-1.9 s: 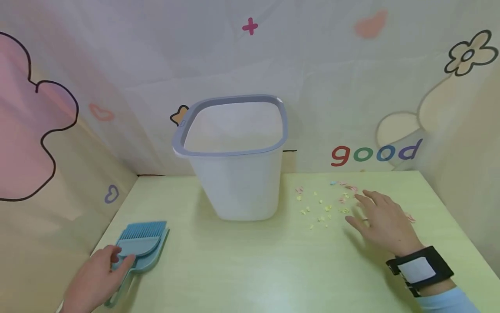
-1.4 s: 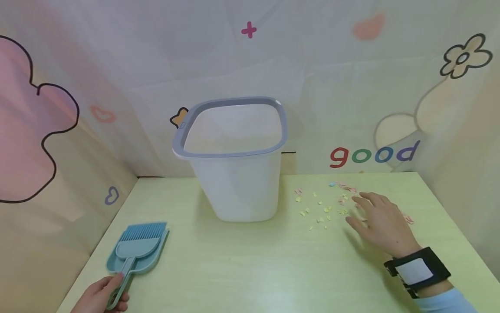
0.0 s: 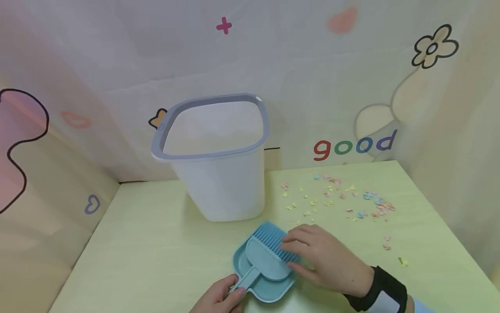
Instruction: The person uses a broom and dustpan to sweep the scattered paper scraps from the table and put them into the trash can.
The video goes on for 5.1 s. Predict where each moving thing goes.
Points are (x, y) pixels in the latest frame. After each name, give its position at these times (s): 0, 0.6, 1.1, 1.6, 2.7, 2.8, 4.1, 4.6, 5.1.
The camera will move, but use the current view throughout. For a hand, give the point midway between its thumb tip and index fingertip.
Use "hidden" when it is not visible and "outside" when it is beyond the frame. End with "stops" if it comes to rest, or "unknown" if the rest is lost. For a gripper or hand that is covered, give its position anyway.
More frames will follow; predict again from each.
light blue dustpan: (266, 270) (293, 263) (286, 258) (282, 251) (278, 251) stops
light blue hand brush: (268, 257) (310, 247) (294, 240) (315, 204) (327, 214) (328, 214) (324, 196) (307, 213) (324, 219)
left hand: (251, 283) (287, 279) (277, 275) (264, 270) (261, 260) (261, 260) (263, 255) stops
right hand: (286, 251) (284, 264) (289, 250) (318, 204) (329, 203) (328, 204) (325, 197) (313, 210) (323, 203)

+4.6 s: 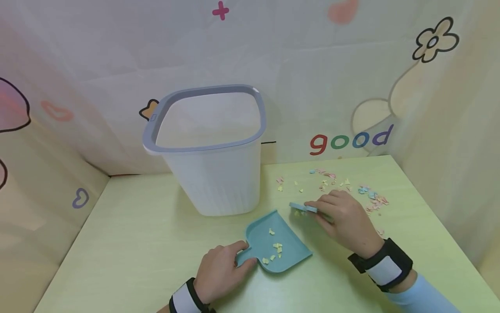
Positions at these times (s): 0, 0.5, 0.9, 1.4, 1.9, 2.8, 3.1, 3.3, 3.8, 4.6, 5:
light blue dustpan: (274, 243) (275, 244) (275, 243) (275, 243) (274, 244) (278, 250) (277, 247) (271, 241) (266, 195) (207, 97) (209, 99)
light blue hand brush: (304, 209) (321, 215) (302, 225) (312, 217) (312, 220) (320, 224) (323, 224) (328, 232) (334, 236) stops
left hand: (257, 250) (257, 251) (258, 249) (258, 249) (258, 249) (259, 251) (257, 250) (251, 244) (236, 205) (191, 118) (192, 119)
right hand: (310, 205) (321, 198) (305, 210) (319, 196) (312, 210) (324, 204) (328, 205) (331, 210) (336, 214) stops

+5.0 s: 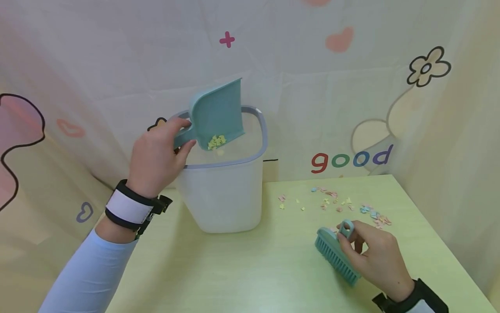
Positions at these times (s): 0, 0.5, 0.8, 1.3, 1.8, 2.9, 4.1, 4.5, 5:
light blue dustpan: (216, 116) (220, 117) (211, 109) (236, 176) (263, 252) (268, 270) (268, 270) (270, 265) (276, 261)
light blue hand brush: (337, 252) (337, 252) (336, 252) (337, 251) (337, 251) (303, 190) (317, 238) (338, 203) (342, 211)
left hand: (199, 135) (200, 138) (194, 141) (210, 202) (241, 259) (249, 270) (250, 271) (250, 270) (256, 268)
right hand: (338, 230) (338, 231) (337, 231) (338, 231) (338, 231) (311, 189) (335, 241) (343, 200) (344, 203)

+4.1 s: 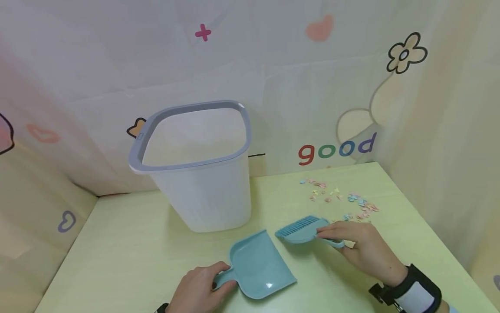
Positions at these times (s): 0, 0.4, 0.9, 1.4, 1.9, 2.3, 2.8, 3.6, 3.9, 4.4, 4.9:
light blue dustpan: (259, 266) (261, 261) (266, 257) stops
light blue hand brush: (306, 230) (324, 195) (329, 202) (296, 215) (288, 235) (305, 213) (318, 189) (315, 201) (315, 211) (311, 206) (290, 233)
right hand: (324, 232) (329, 191) (331, 194) (299, 209) (292, 216) (309, 198) (319, 190) (318, 195) (315, 197) (311, 199) (297, 210)

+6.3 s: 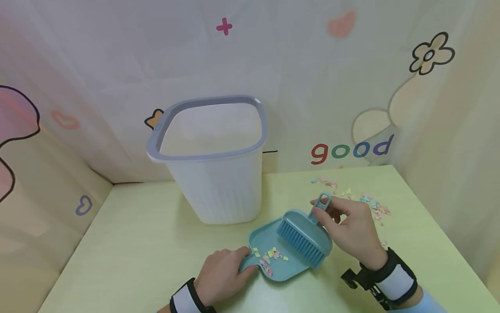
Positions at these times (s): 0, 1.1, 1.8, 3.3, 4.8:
light blue dustpan: (278, 251) (276, 222) (232, 126) (204, 106) (274, 251)
light blue hand brush: (306, 233) (339, 237) (339, 236) (339, 236) (364, 213)
left hand: (257, 256) (247, 227) (209, 150) (189, 147) (253, 250)
right hand: (313, 204) (344, 218) (340, 215) (341, 219) (372, 197)

